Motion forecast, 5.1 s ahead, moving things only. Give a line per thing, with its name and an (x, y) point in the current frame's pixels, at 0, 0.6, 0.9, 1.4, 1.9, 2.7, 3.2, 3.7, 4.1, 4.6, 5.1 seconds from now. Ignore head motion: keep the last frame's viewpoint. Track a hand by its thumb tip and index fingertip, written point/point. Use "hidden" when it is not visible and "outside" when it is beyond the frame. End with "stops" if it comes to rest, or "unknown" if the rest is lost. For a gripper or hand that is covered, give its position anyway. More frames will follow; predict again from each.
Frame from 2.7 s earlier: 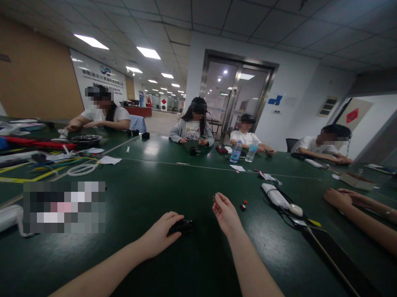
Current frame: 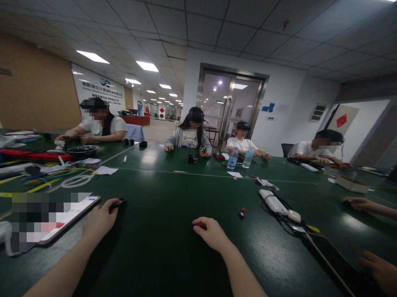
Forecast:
black key fob: (116, 205) (117, 204) (116, 204) (116, 204) (116, 204) (116, 206) (118, 206) (118, 205) (117, 205) (117, 205) (164, 224)
right hand: (196, 228)/(192, 223) (195, 229)/(192, 223) (195, 229)/(192, 223) (196, 229)/(192, 224) (196, 229)/(192, 223) (196, 229)/(192, 224) (195, 229)/(191, 224) (195, 229)/(191, 224) (195, 229)/(191, 224) (195, 228)/(191, 223) (187, 240)/(185, 223)

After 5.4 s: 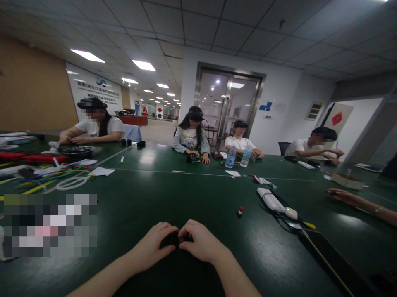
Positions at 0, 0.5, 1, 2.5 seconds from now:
silver coin battery: (187, 214) (217, 200) (215, 200) hidden
right hand: (182, 244)/(179, 236) (215, 202)/(215, 199) (213, 201)/(213, 199) (179, 242)/(176, 237)

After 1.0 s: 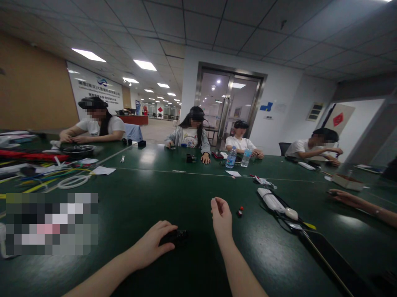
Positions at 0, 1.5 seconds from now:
right hand: (214, 201)/(213, 199) (179, 241)/(176, 236)

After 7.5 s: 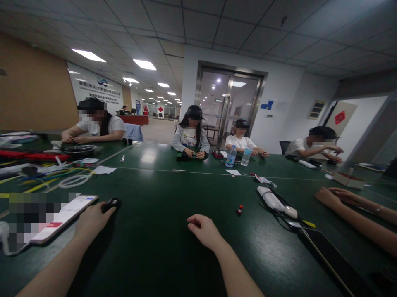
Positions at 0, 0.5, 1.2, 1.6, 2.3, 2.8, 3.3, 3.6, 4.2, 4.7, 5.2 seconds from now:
black key fob: (135, 215) (163, 226) (170, 234) (170, 234) (171, 234) (171, 234) (171, 234) (171, 233) (170, 234) stops
silver coin battery: (140, 213) (169, 226) (201, 203) (201, 204) (201, 203) (201, 205) (201, 206) (184, 222) hidden hidden hidden
right hand: (191, 227)/(187, 221) (183, 237)/(181, 221) (201, 206)/(201, 202) (200, 207)/(200, 202) (201, 206)/(201, 201) (204, 206)/(203, 201) (203, 206)/(203, 201) (185, 226)/(183, 217) (177, 242)/(173, 235) stops

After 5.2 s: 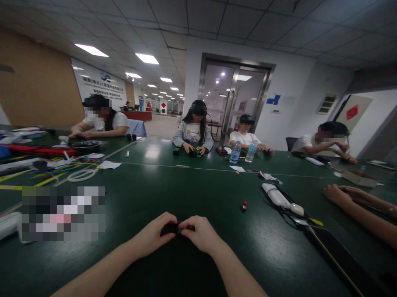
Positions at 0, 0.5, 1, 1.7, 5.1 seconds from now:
black key fob: (173, 229) (175, 228) (176, 229) (130, 199) (151, 208)
silver coin battery: hidden (180, 231) (181, 231) hidden (157, 205)
left hand: (173, 235)/(178, 227) (173, 237)/(179, 222) (174, 235)/(183, 224) (130, 202)/(134, 195) (151, 213)/(152, 205)
right hand: (183, 233)/(177, 229) (184, 232)/(178, 228) (184, 235)/(183, 228) (192, 224)/(190, 219) (188, 225)/(186, 215)

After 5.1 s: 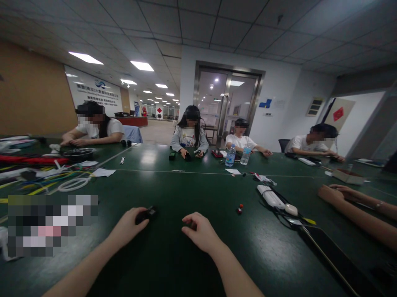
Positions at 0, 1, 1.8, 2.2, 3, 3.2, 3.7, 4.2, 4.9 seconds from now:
black key fob: (146, 215) (174, 239) (176, 234) (176, 234) (176, 233) (177, 234) (177, 234) stops
left hand: (146, 221)/(147, 212) (172, 245)/(179, 232) (171, 242)/(180, 238) (170, 242)/(180, 238) (170, 243)/(181, 238) (171, 243)/(181, 239) (172, 243)/(182, 239) (171, 243)/(181, 239) (172, 242)/(178, 226)
right hand: (184, 231)/(182, 221) (177, 251)/(174, 236) (207, 236)/(208, 229) (213, 255)/(211, 243) (240, 202)/(238, 200) (233, 200)/(233, 195) (206, 213)/(204, 208) (223, 210)/(222, 206) (178, 245)/(174, 236)

